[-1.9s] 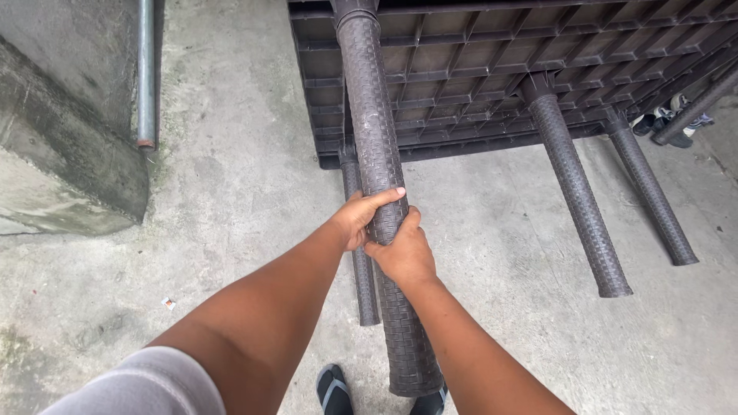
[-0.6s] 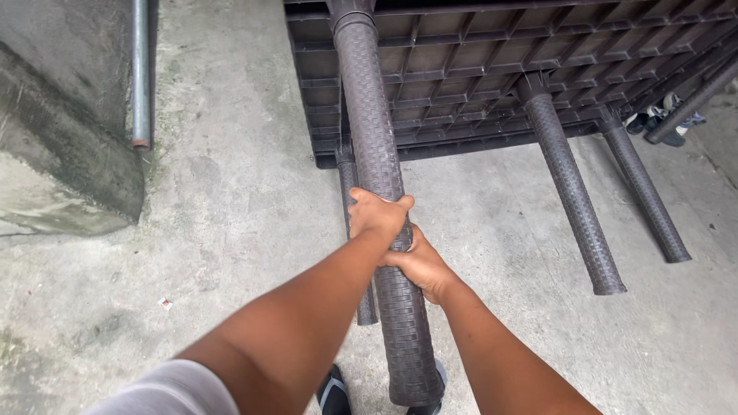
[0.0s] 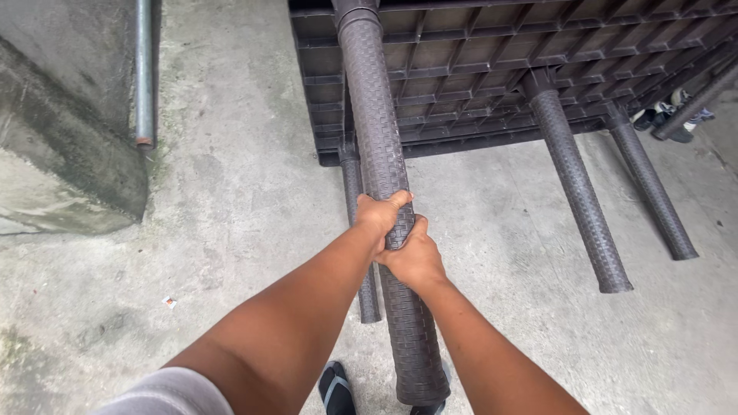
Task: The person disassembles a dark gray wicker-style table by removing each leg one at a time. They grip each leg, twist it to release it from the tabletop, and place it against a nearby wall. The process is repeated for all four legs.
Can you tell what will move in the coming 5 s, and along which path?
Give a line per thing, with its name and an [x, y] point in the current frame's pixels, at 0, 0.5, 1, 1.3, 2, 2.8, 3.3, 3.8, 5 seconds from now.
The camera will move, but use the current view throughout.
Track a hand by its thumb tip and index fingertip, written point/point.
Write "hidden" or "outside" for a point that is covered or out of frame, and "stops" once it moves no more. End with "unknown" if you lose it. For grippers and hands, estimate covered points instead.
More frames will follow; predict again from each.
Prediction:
dark gray wicker-style table leg: [389, 207] [396, 220] [437, 218] [501, 227] [681, 229] outside outside outside outside
left hand: [410, 195]/[379, 201] [414, 205]/[394, 208] [459, 215]/[445, 220] [537, 211]/[485, 207] [667, 197]/[633, 226] outside outside outside outside
right hand: [373, 256]/[415, 219] [386, 275]/[408, 247] [458, 322]/[479, 264] [544, 357]/[559, 286] outside outside outside outside outside

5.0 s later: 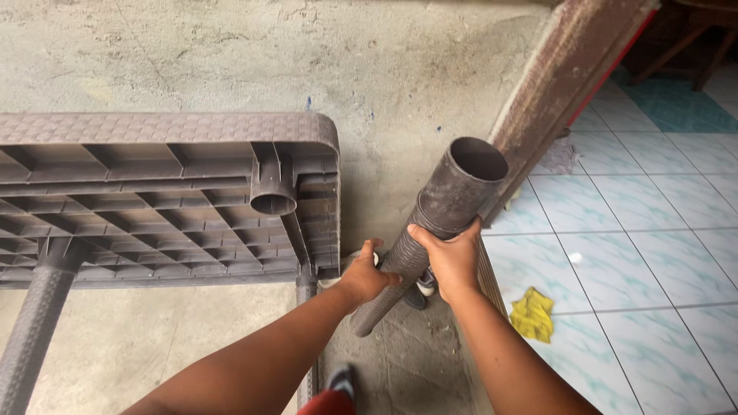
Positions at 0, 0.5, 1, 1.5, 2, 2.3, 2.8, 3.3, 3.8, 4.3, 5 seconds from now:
dark gray wicker-style table leg: [421, 236] [409, 180] [414, 165] [409, 181] [407, 185] [410, 194] [405, 190] [414, 233] stops
left hand: [399, 282]/[378, 241] [403, 213]/[386, 196] [406, 189]/[389, 185] [396, 195]/[379, 195] [390, 198]/[375, 199] [394, 197]/[380, 198] [401, 189]/[387, 190] [395, 191]/[379, 192] [328, 214]/[317, 214] [242, 254]/[233, 252] [121, 316]/[100, 314]
right hand: [411, 227]/[459, 208] [399, 169]/[439, 162] [405, 159]/[434, 149] [402, 171]/[433, 165] [401, 178]/[431, 172] [408, 180]/[432, 188] [404, 174]/[416, 178] [391, 173]/[397, 180] [320, 186]/[340, 180] [214, 233]/[218, 234] [73, 306]/[79, 305]

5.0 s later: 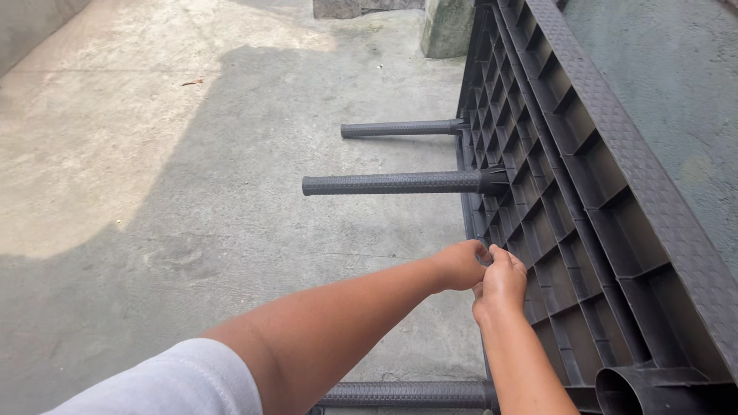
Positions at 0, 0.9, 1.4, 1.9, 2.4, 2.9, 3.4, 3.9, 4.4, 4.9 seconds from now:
left hand: [491, 278]/[485, 260] [368, 186]/[371, 183] [316, 135]/[318, 133] [317, 110]/[320, 109] [313, 90]/[316, 91] [318, 79]/[325, 81] [321, 90]/[329, 94] [321, 98]/[331, 104] [316, 104]/[325, 113] [318, 120]/[326, 127]
right hand: [495, 247]/[492, 247] [372, 160]/[379, 166] [319, 113]/[329, 123] [324, 95]/[332, 110] [321, 77]/[328, 89] [332, 72]/[340, 87] [343, 90]/[350, 102] [344, 110]/[349, 123] [329, 125]/[334, 138] [331, 138]/[336, 151]

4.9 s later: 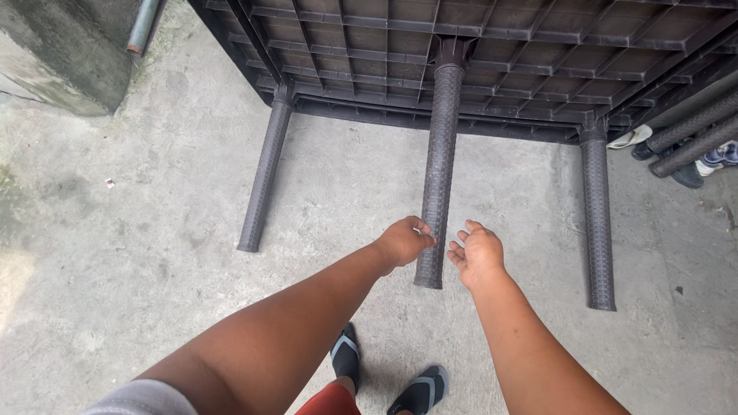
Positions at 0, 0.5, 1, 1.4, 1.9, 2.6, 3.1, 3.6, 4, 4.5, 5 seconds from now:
dark gray wicker-style table leg: [439, 175] [439, 175] [439, 175] [439, 175] [439, 183] [410, 227] [399, 241] [400, 242] [401, 236] stops
left hand: [434, 241]/[426, 233] [438, 250]/[431, 244] [427, 264]/[422, 258] [421, 268]/[416, 266] [414, 268]/[409, 270] [418, 250]/[411, 249] [418, 264]/[420, 261] [421, 263]/[418, 260] [418, 260]/[421, 258] [419, 252]/[422, 249] [425, 252]/[420, 249]
right hand: [470, 224]/[468, 224] [471, 231]/[470, 232] [466, 238]/[465, 237] [449, 249]/[468, 250] [411, 259]/[439, 250] [395, 278]/[428, 266] [389, 285]/[411, 275] [391, 284]/[396, 277] [391, 277]/[414, 264] [389, 278]/[412, 268] [395, 278]/[399, 271]

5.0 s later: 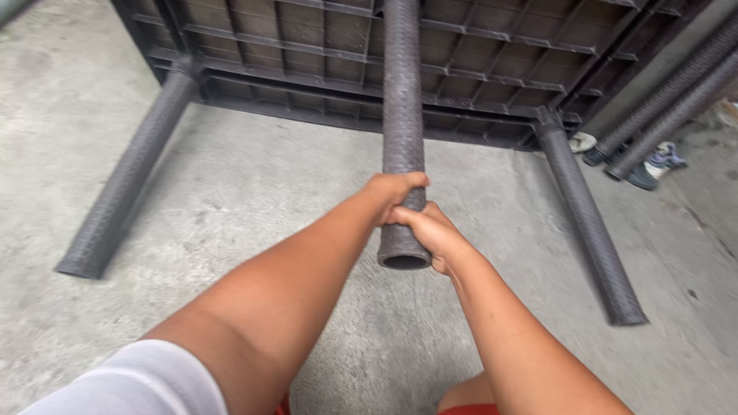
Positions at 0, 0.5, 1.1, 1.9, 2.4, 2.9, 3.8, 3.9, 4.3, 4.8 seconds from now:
left hand: [427, 179]/[412, 193] [418, 165]/[423, 192] [422, 172]/[420, 195] [421, 174]/[417, 195] [424, 176]/[422, 195] [428, 176]/[421, 194] [424, 175]/[420, 195] [424, 175]/[421, 195] [428, 172]/[425, 192] [424, 171]/[428, 190]
right hand: [389, 212]/[389, 216] [378, 211]/[421, 198] stops

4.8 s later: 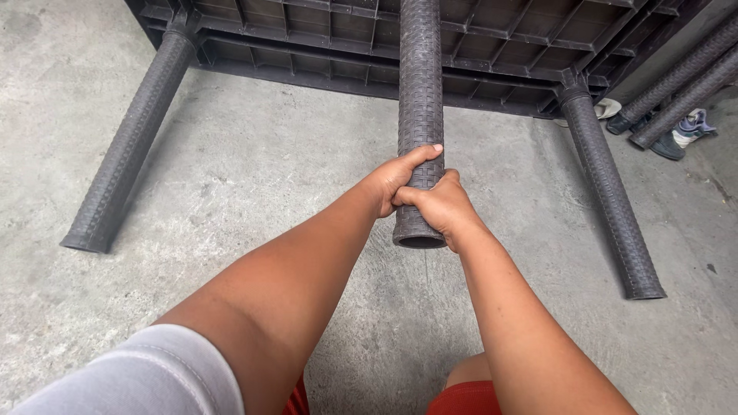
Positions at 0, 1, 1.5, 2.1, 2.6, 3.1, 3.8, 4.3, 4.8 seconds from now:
dark gray wicker-style table leg: [421, 110] [424, 102] [420, 97] [430, 98] [430, 97] [429, 95] [422, 96] [427, 101] [433, 117]
left hand: [438, 147]/[440, 167] [449, 152]/[430, 164] [443, 148]/[437, 167] [446, 141]/[444, 163] [457, 154]/[425, 159] [453, 149]/[445, 171] [442, 145]/[443, 169] [432, 127]/[436, 151] [458, 155]/[444, 177]
right hand: [397, 199]/[432, 180] [408, 187]/[404, 182] [399, 197]/[435, 178] [400, 195]/[448, 176] [421, 192]/[412, 185] [406, 196]/[439, 182] [396, 198]/[441, 171] [406, 198]/[449, 174] [438, 209]/[417, 206]

